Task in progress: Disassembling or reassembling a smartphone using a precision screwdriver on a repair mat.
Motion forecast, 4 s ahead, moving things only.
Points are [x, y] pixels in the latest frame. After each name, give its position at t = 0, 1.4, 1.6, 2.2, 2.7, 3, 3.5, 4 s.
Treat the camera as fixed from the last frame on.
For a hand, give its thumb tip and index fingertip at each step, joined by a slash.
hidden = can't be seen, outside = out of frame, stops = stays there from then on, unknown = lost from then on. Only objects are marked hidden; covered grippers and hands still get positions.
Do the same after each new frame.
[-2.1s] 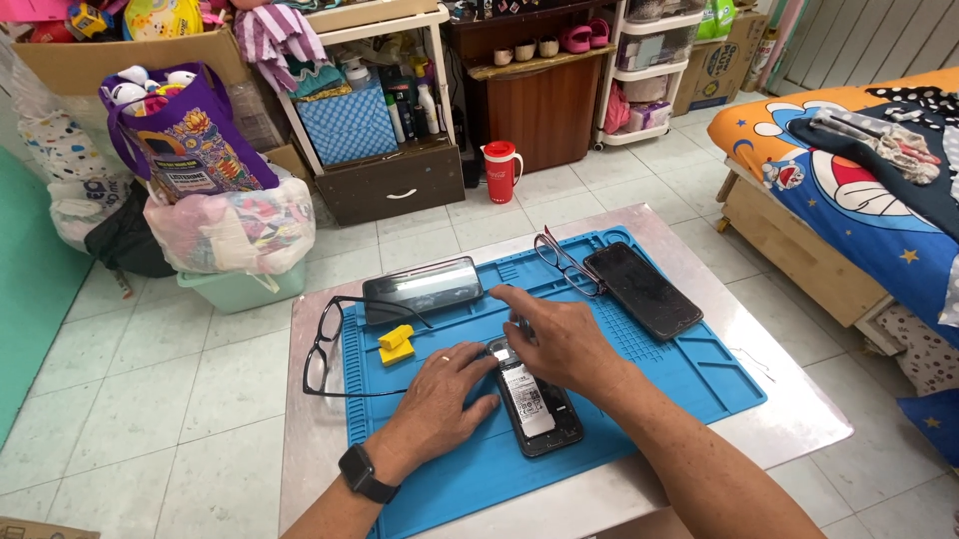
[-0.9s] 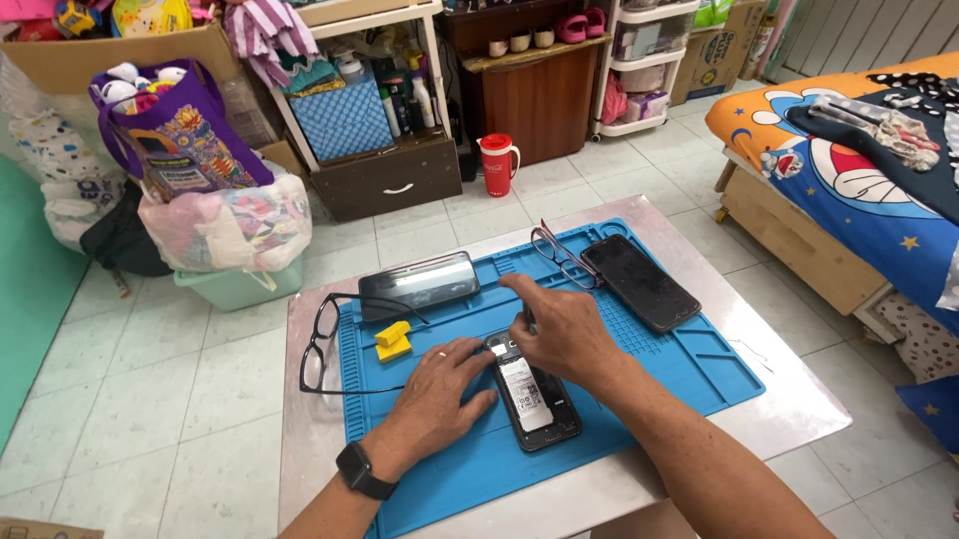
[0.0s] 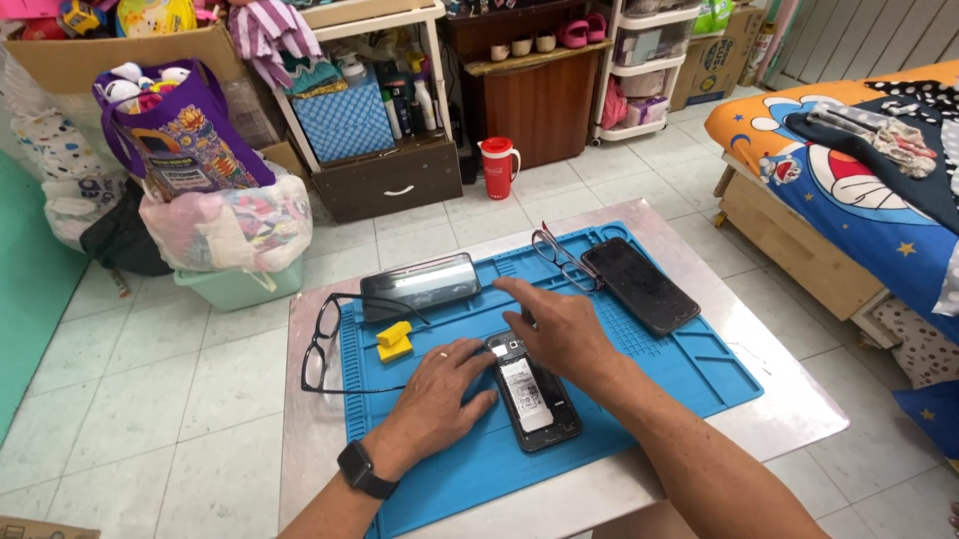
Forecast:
right hand: [507, 313]/[498, 281] [518, 314]/[503, 271] [520, 312]/[503, 276] [521, 313]/[500, 280] [512, 314]/[507, 273] [521, 309]/[509, 279] [525, 326]/[501, 283] [525, 313]/[547, 318]

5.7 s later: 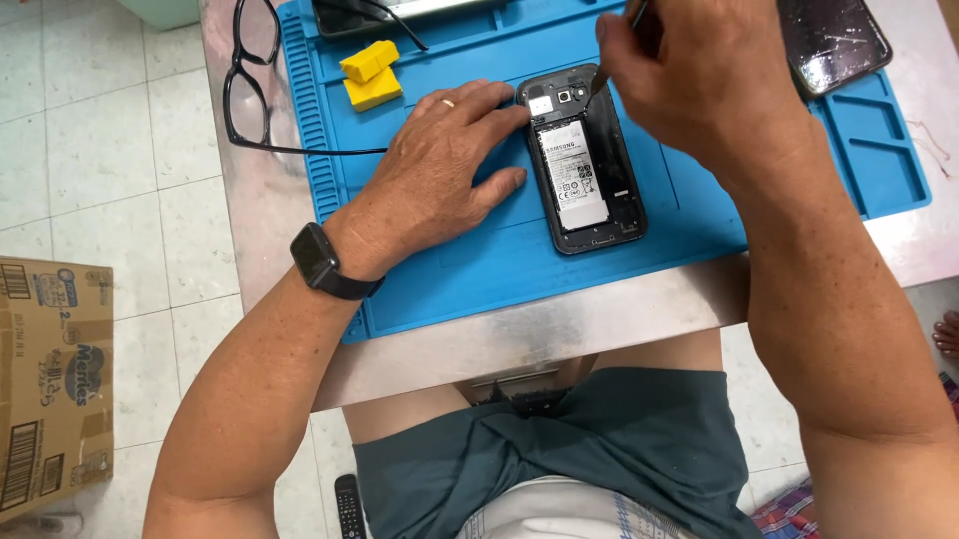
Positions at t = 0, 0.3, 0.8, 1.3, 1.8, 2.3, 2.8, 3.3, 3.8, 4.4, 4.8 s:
precision screwdriver: [623, 30] [627, 27] [629, 24] [603, 58] [604, 66] [603, 58] [606, 46] [623, 31] [630, 29] [631, 27] [617, 47]
right hand: [613, 11]/[638, 11] [611, 48]/outside [615, 13]/outside [590, 32]/outside [598, 47]/outside [582, 45]/outside [590, 40]/outside [592, 23]/outside [599, 20]/outside [597, 20]/outside [603, 32]/outside

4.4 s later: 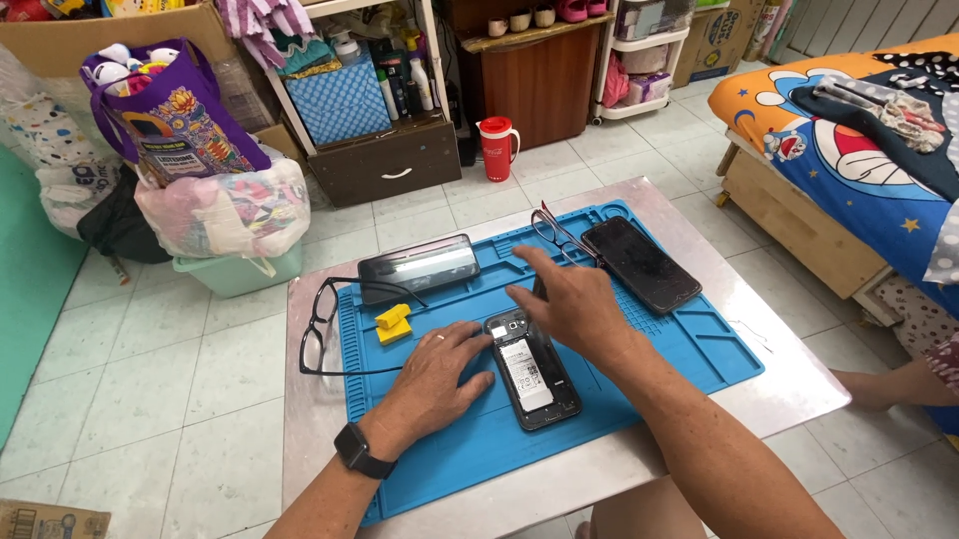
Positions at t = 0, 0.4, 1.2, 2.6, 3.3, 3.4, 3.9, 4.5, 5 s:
precision screwdriver: [538, 287] [531, 299] [528, 308] [525, 304] [524, 303] [527, 302] [500, 303] [514, 305] [522, 294]
right hand: [518, 286]/[511, 253] [522, 292]/[499, 266] [520, 300]/[490, 263] [521, 299]/[491, 257] [517, 293]/[497, 266] [514, 294]/[499, 264] [496, 286]/[473, 270] [511, 300]/[474, 265] [516, 283]/[502, 272]

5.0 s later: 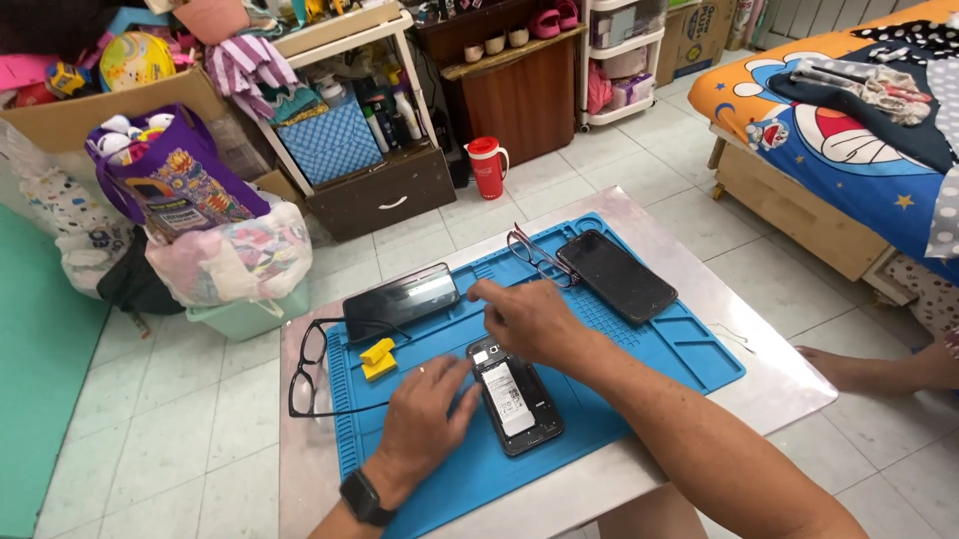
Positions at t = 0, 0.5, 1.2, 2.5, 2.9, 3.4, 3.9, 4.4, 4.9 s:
left hand: [478, 389]/[472, 363] [491, 430]/[462, 457] [465, 413]/[463, 376] [469, 407]/[471, 383] stops

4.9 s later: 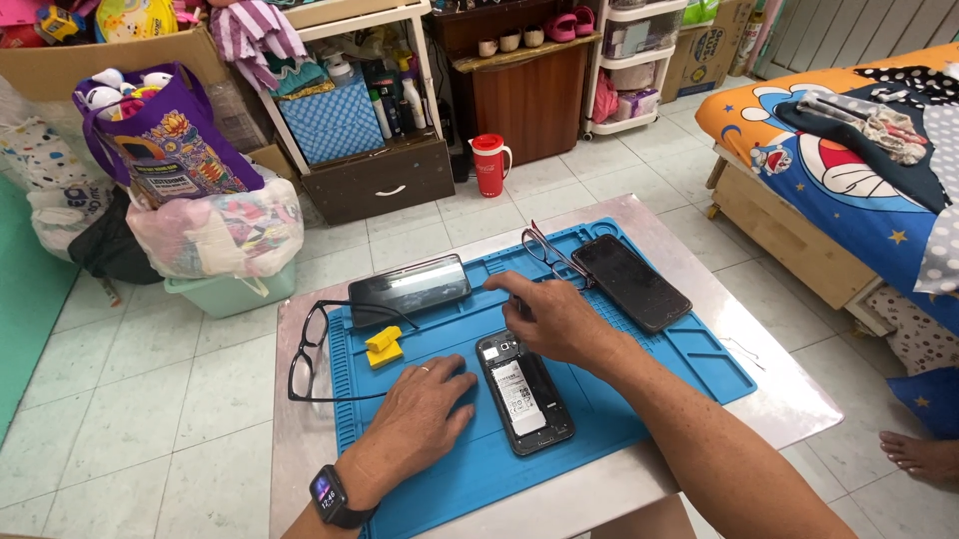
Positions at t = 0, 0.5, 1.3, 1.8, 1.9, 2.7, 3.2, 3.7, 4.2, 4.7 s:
right hand: [508, 310]/[487, 286] [509, 311]/[487, 288] [503, 318]/[485, 285] [510, 317]/[483, 287] [505, 313]/[491, 285] [508, 312]/[493, 283] [516, 307]/[533, 295] [513, 317]/[515, 300] [530, 315]/[510, 300] [513, 310]/[509, 295]

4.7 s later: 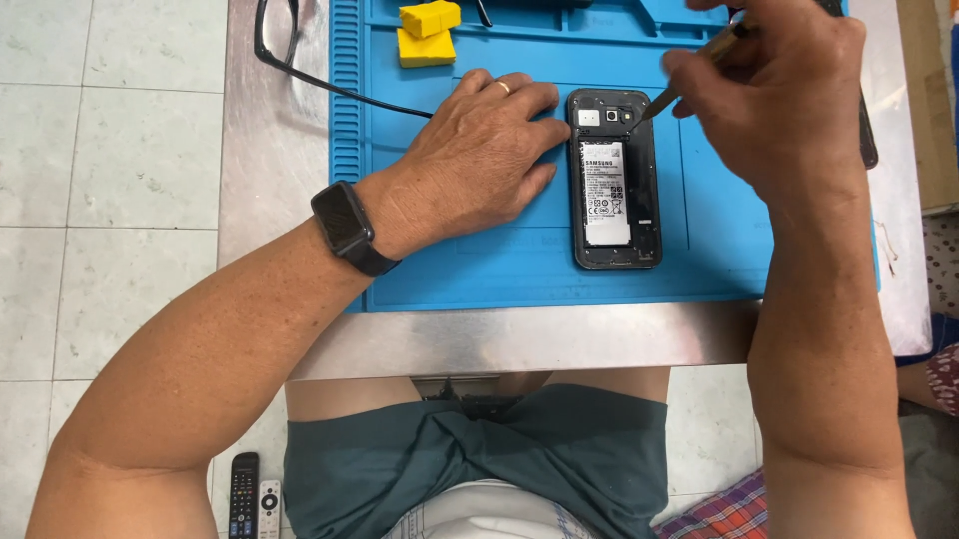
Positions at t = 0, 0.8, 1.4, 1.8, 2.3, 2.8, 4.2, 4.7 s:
precision screwdriver: [698, 63] [680, 54] [668, 57] [640, 41] [631, 29] [658, 28] [658, 46] [655, 44]
right hand: [669, 52]/[690, 18] [672, 31]/outside [657, 50]/[649, 17] [639, 14]/outside [589, 64]/[569, 25] [625, 16]/outside outside outside

